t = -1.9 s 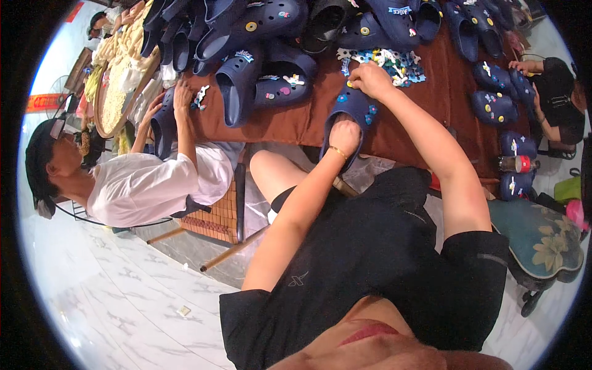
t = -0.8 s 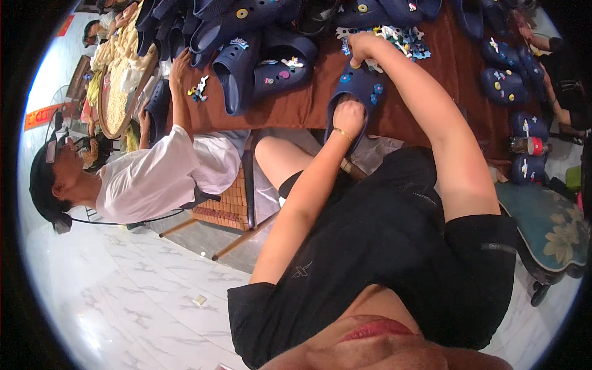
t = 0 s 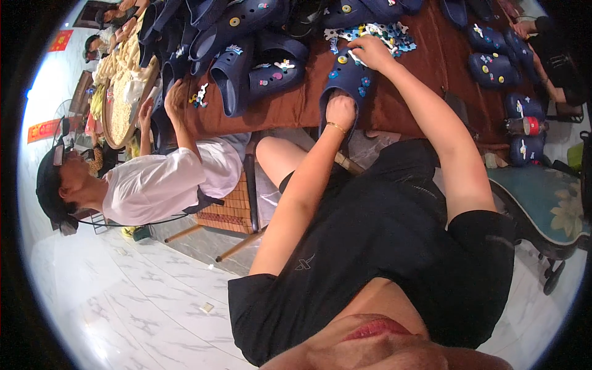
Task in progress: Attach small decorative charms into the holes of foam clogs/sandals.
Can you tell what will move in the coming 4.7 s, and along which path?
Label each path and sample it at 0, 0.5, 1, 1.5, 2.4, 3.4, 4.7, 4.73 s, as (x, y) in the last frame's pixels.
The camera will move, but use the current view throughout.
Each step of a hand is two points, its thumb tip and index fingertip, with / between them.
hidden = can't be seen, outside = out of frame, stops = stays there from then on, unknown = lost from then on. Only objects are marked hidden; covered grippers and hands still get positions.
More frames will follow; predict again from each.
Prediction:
navy clog with blue flower charms: (346, 88) (347, 91) (347, 90) (346, 91) (345, 91) outside (364, 1) outside
white figure charm: (356, 57) hidden hidden hidden (360, 59) hidden outside outside
left hand: (352, 104)/(350, 107) (352, 105)/(351, 109) (353, 105)/(351, 109) (353, 105)/(352, 109) (359, 133)/(355, 115) (326, 47)/(320, 28) (350, 104)/(345, 89) (350, 104)/(345, 89)
right hand: (351, 53)/(349, 47) (348, 58)/(346, 55) (349, 61)/(347, 59) (350, 60)/(344, 60) (411, 89)/(409, 82) (405, 89)/(402, 85) (383, 43)/(391, 46) (384, 43)/(391, 47)

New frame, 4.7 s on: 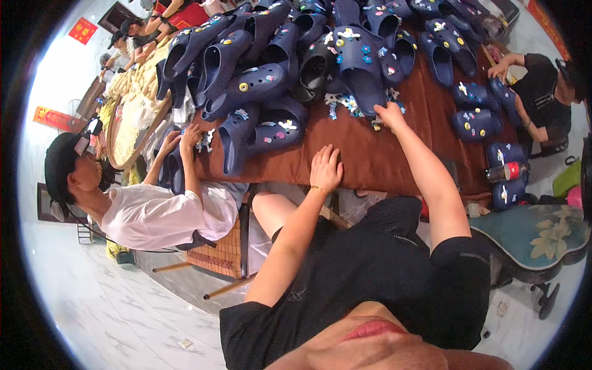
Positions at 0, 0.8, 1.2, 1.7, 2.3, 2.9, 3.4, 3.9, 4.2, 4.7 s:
navy clog with blue flower charms: (359, 67) (342, 27) (342, 27) (342, 27) hidden hidden hidden hidden hidden hidden
navy clog with round yellow charms: (475, 124) (475, 124) (470, 124) (462, 118) (344, 148) (338, 154) stops
round yellow charm: hidden hidden hidden hidden (326, 120) (339, 119) (337, 119) (331, 124) (334, 122) (340, 119)
right hand: (374, 108)/(380, 111) (456, 108)/(467, 102) (477, 126)/(494, 115) (472, 110)/(478, 108) (356, 148)/(355, 137) (370, 146)/(366, 139) (354, 134)/(344, 130) (337, 127)/(335, 125) (331, 125)/(328, 123) (346, 112)/(343, 110)

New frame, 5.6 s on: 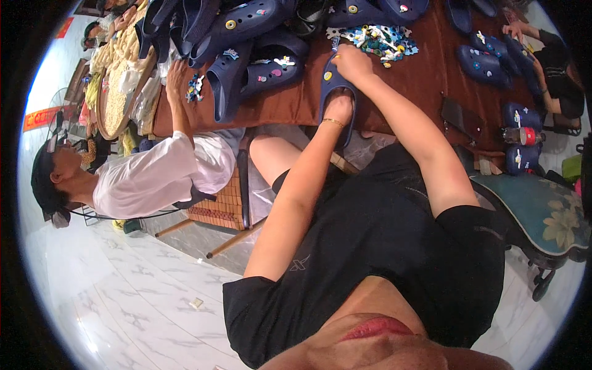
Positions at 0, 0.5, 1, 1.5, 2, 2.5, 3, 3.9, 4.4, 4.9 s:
navy clog with round yellow charms: (339, 91) (343, 87) (343, 87) (344, 89) (340, 91) (345, 88) (344, 89) (353, 87) stops
round yellow charm: (335, 60) hidden hidden hidden hidden (350, 54) (350, 55) (358, 53) (351, 53) (353, 45)
left hand: (352, 99)/(350, 95) (350, 100)/(349, 94) (348, 99)/(348, 94) (351, 99)/(350, 97) (352, 101)/(350, 95) (352, 98)/(350, 96) (352, 99)/(352, 97) (362, 100)/(361, 96) (356, 101)/(355, 98) (297, 90)/(298, 84)
right hand: (338, 57)/(345, 55) (392, 30)/(391, 29) (389, 65)/(392, 62) (354, 50)/(355, 47) (354, 57)/(354, 56) (353, 55)/(352, 52) (353, 56)/(353, 50) (363, 55)/(370, 44) (351, 138)/(357, 142) (354, 125)/(355, 122)

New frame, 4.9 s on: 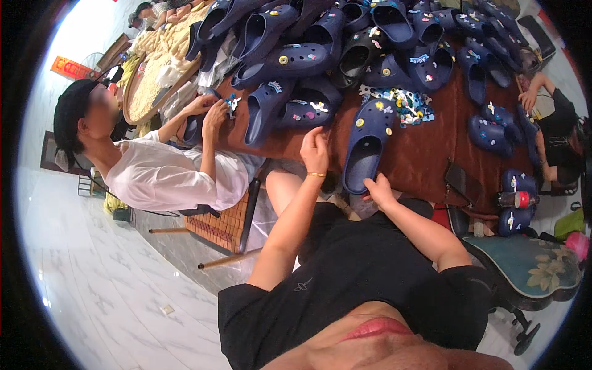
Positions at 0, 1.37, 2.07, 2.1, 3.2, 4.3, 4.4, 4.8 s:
navy clog with small blue and pink charms: (489, 136) (481, 137) (370, 143) (364, 141) (359, 135) (365, 134) (368, 129) (379, 66)
left hand: (324, 137)/(326, 132) (342, 145)/(342, 138) (376, 171)/(363, 139) (370, 169)/(359, 140) (364, 147)/(364, 146) (368, 152)/(363, 140) (369, 153)/(365, 141) (349, 147)/(345, 132)
right hand: (366, 178)/(367, 175) (487, 141)/(496, 140) (382, 146)/(382, 139) (376, 149)/(375, 141) (377, 120)/(372, 112) (361, 179)/(374, 169) (362, 177)/(374, 167) (371, 97)/(374, 95)

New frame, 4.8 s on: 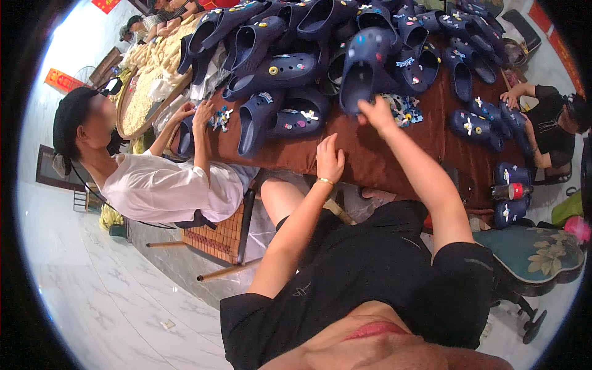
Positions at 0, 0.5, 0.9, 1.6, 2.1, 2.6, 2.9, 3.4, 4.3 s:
navy clog with yellow and white charms: (475, 129) (475, 129) (472, 128) (387, 141) (363, 150) stops
white long-eared charm: (468, 126) (468, 126) (468, 125) (386, 113) (360, 124) (357, 124) (355, 123) (365, 121) hidden
left hand: (339, 152)/(335, 138) (343, 157)/(340, 143) (340, 159)/(337, 145) (364, 162)/(353, 139) (364, 170)/(367, 161) (367, 165)/(365, 165) (365, 165)/(362, 166) (356, 165)/(355, 164) (359, 164)/(357, 165)
right hand: (359, 102)/(361, 99) (376, 92)/(380, 83) (479, 130)/(492, 131) (389, 145)/(392, 140) (382, 136)/(379, 133) (375, 124)/(367, 116) (371, 120)/(368, 116) (364, 122)/(357, 114) (399, 111)/(400, 117)

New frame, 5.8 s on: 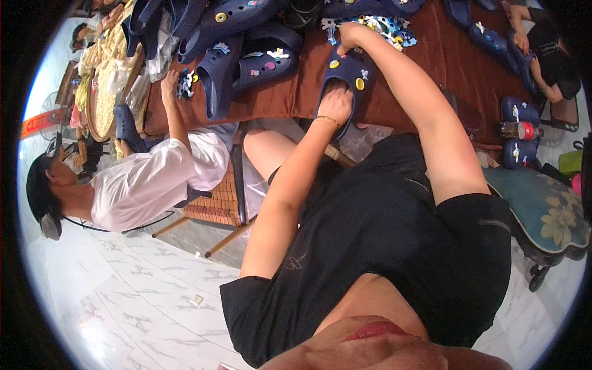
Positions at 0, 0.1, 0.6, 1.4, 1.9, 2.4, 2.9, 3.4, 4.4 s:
navy clog with yellow and white charms: (343, 83) (345, 83) (340, 85) outside outside outside outside hidden hidden
navy clog with blue flowers and white charm: (458, 11) (458, 11) (458, 11) (458, 11) (458, 11) outside (451, 34) (389, 94) (334, 94)
left hand: (348, 99)/(346, 99) (349, 99)/(347, 99) (348, 119)/(342, 112) (270, 5)/outside (338, 90)/(335, 74) (344, 102)/(340, 86) (347, 98)/(341, 83) (353, 111)/(351, 96) (336, 87)/(335, 88)
right hand: (340, 54)/(350, 43) (343, 52)/(353, 42) (393, 61)/(395, 59) (394, 69)/(394, 67) (439, 42)/(441, 37) (454, 34)/(456, 23) (432, 67)/(437, 61) (345, 142)/(350, 131) (391, 58)/(400, 58)

